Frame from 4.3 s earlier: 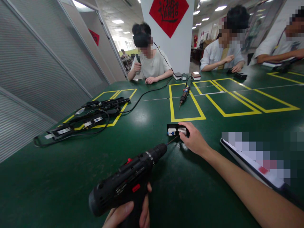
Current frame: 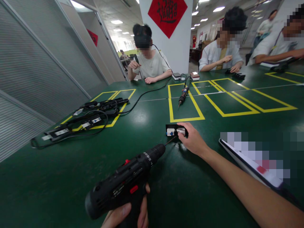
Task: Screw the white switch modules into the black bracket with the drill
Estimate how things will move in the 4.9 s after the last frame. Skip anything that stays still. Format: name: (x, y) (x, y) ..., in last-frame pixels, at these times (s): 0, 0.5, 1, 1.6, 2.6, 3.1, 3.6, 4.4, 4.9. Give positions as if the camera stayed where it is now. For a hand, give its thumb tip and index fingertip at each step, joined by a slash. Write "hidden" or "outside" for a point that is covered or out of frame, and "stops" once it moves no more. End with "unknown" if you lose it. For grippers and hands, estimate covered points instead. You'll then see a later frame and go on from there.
black cordless drill: hidden hidden (126, 183) (126, 182) (126, 182) (118, 190) (147, 217) (190, 176) (187, 178)
right hand: (181, 133)/(177, 124) (181, 133)/(177, 124) (181, 133)/(177, 124) (181, 133)/(177, 124) (183, 128)/(178, 124) (185, 126)/(180, 124) (186, 126)/(182, 124) (179, 124)/(180, 131) (179, 127)/(176, 128)

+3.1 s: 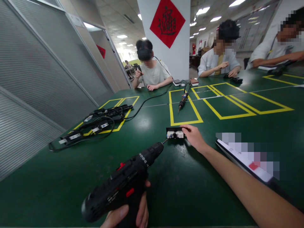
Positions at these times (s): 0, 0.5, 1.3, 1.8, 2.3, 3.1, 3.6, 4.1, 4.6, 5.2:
black cordless drill: (124, 184) (149, 209) (188, 175) (185, 176) stops
black bracket: (175, 130) (176, 131) (173, 131) (174, 131) (174, 132) (171, 133) (171, 133) (171, 133) (171, 133) (169, 137)
small black clip: hidden hidden hidden hidden hidden (156, 134) (136, 140) hidden hidden (136, 138)
left hand: (126, 207)/(146, 183) outside/(146, 190) (182, 198)/(184, 160) (174, 145)/(176, 133) (173, 143)/(175, 136) (157, 139)/(160, 129) (139, 142)/(140, 137) (141, 139)/(141, 134) (142, 135)/(142, 128) (168, 138)/(169, 136)
right hand: (183, 129)/(179, 127) (184, 129)/(181, 127) (178, 127)/(179, 133) (177, 129)/(175, 131) (177, 129)/(178, 134) (177, 130)/(177, 133) (177, 130)/(176, 133) (176, 131)/(175, 132) (177, 130)/(176, 132) (173, 136)/(171, 134)

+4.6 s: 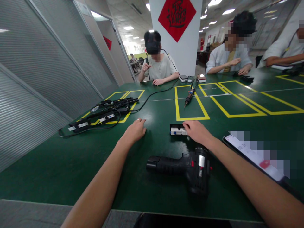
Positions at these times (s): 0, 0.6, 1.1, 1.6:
black bracket: (178, 127) (176, 131) (169, 131) (83, 161)
white switch modules: (179, 131) (178, 128) (182, 119) (180, 122)
left hand: (149, 127)/(149, 121) (175, 132)/(176, 129) (171, 138)/(169, 127) (84, 163)/(79, 160)
right hand: (184, 125)/(182, 127) (180, 130)/(179, 128) (187, 119)/(185, 116) (185, 122)/(182, 120)

